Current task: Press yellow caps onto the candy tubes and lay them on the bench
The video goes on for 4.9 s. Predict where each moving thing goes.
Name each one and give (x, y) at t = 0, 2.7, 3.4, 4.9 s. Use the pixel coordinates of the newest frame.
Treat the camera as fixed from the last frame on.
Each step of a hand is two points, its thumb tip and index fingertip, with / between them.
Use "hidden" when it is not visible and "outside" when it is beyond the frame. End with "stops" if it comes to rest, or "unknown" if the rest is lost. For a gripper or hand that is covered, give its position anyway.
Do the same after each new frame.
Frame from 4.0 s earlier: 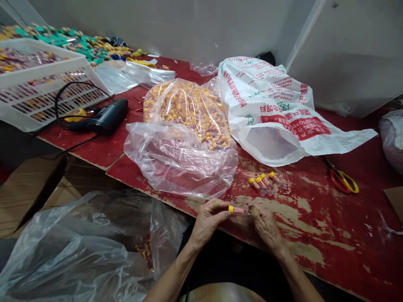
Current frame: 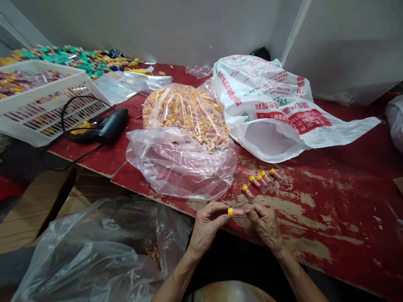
yellow-capped candy tube: (237, 211) hidden hidden (290, 178)
yellow-capped candy tube: hidden (204, 178) (209, 187) (240, 209)
left hand: (229, 216)/(230, 210) (202, 181)/(201, 180) (207, 192)/(202, 188) (233, 211)/(233, 207)
right hand: (246, 212)/(245, 216) (247, 120)/(249, 118) (253, 140)/(254, 133) (249, 208)/(251, 215)

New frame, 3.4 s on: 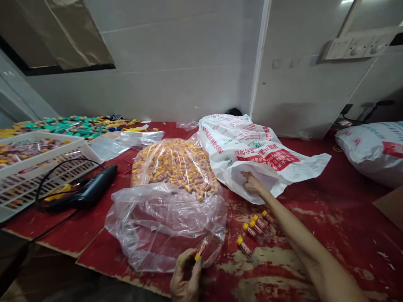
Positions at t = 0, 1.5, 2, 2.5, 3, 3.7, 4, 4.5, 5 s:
yellow-capped candy tube: (201, 249) (238, 276) (238, 274) (239, 276) (241, 277) (238, 280) (235, 278) (238, 281) (236, 277)
left hand: (199, 258)/(194, 253) (230, 282)/(229, 275) (225, 275)/(225, 274) (229, 279)/(230, 272) (231, 284)/(232, 274) (227, 281)/(229, 275) (224, 283)/(227, 277) (226, 283)/(229, 278) (228, 287)/(228, 277)
right hand: (241, 182)/(240, 174) (248, 273)/(253, 282) (249, 278)/(245, 272) (248, 276)/(246, 275) (251, 266)/(249, 278) (247, 271)/(247, 280) (248, 279)/(241, 272) (249, 280)/(245, 273) (251, 281)/(244, 274)

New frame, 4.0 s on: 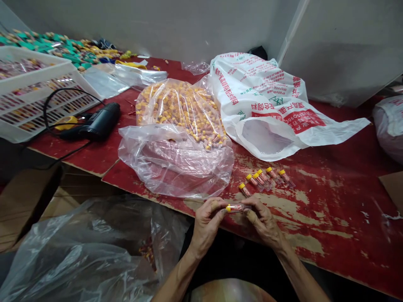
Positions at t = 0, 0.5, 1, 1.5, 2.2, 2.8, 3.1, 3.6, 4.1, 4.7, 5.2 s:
yellow-capped candy tube: (235, 208) (237, 210) (236, 208) (236, 209) (304, 175) (297, 173) (294, 173) (289, 171) stops
yellow-capped candy tube: hidden hidden hidden hidden hidden hidden hidden (193, 168) (195, 170) (198, 174) (232, 197)
left hand: (227, 209)/(229, 206) (228, 210)/(230, 207) (229, 212)/(230, 206) (230, 213)/(230, 209) (178, 175)/(181, 172) unknown
right hand: (246, 210)/(240, 205) (246, 211)/(243, 207) (248, 211)/(243, 207) (249, 213)/(242, 206) (306, 184)/(305, 177) (293, 179)/(290, 176) (273, 151)/(268, 151) (241, 135)/(243, 132) (259, 173)/(262, 167) (246, 196)/(247, 189) (240, 203)/(239, 196)

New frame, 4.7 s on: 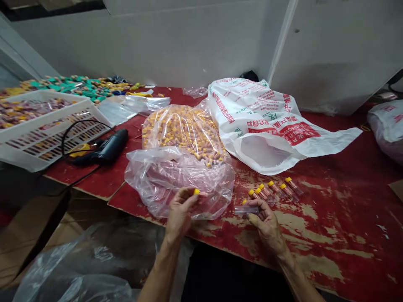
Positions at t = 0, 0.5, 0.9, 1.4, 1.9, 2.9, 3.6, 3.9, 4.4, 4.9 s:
yellow-capped candy tube: (201, 193) (235, 216) (237, 220) (236, 222) (242, 226) (242, 225) (247, 229) (289, 212) (281, 211) (280, 217)
left hand: (198, 192)/(194, 189) (228, 218)/(224, 209) (230, 222)/(230, 215) (229, 224)/(229, 218) (233, 227)/(233, 221) (235, 227)/(235, 221) (240, 231)/(240, 225) (188, 185)/(190, 184) unknown
right hand: (249, 214)/(250, 206) (244, 222)/(242, 214) (244, 224)/(241, 218) (243, 222)/(241, 221) (250, 220)/(250, 231) (252, 222)/(251, 229) (256, 224)/(253, 232) (298, 216)/(295, 218) (293, 201)/(288, 198) (270, 151)/(273, 148)

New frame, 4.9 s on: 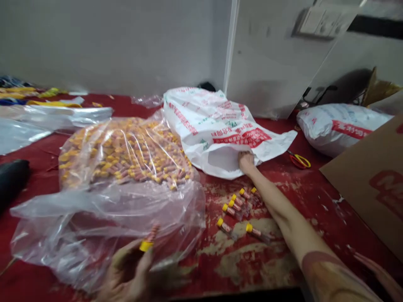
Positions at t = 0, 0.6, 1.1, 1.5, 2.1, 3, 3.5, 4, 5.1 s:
yellow-capped candy tube: (150, 237) (270, 260) (261, 249) (281, 290) outside outside outside (223, 292) (264, 215)
left hand: (154, 247)/(146, 241) (265, 265)/(268, 263) (259, 260)/(250, 245) outside/(274, 284) outside unknown
right hand: (236, 159)/(239, 156) (254, 187)/(254, 183) (286, 259)/(276, 245) (283, 295)/(274, 282) outside unknown

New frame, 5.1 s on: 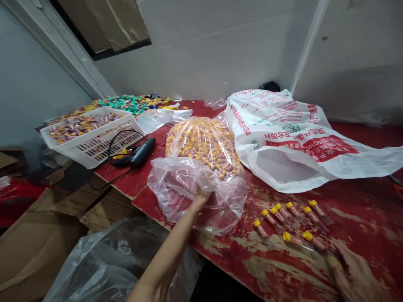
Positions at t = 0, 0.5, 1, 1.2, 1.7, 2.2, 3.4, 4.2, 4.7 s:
yellow-capped candy tube: (294, 240) (294, 240) (294, 249) (295, 240) (297, 235) stops
yellow-capped candy tube: (315, 241) (314, 235) (317, 231) stops
yellow-capped candy tube: hidden hidden hidden (214, 179) (203, 207) (213, 217) (256, 257) (258, 254) (261, 258)
right hand: (332, 260)/(330, 246) (322, 222)/(316, 213) (303, 258)/(297, 245) (308, 245)/(300, 233) (289, 166)/(288, 162) (261, 153)/(263, 153) (271, 269)/(264, 257) (270, 260)/(267, 258) (279, 262)/(274, 269)

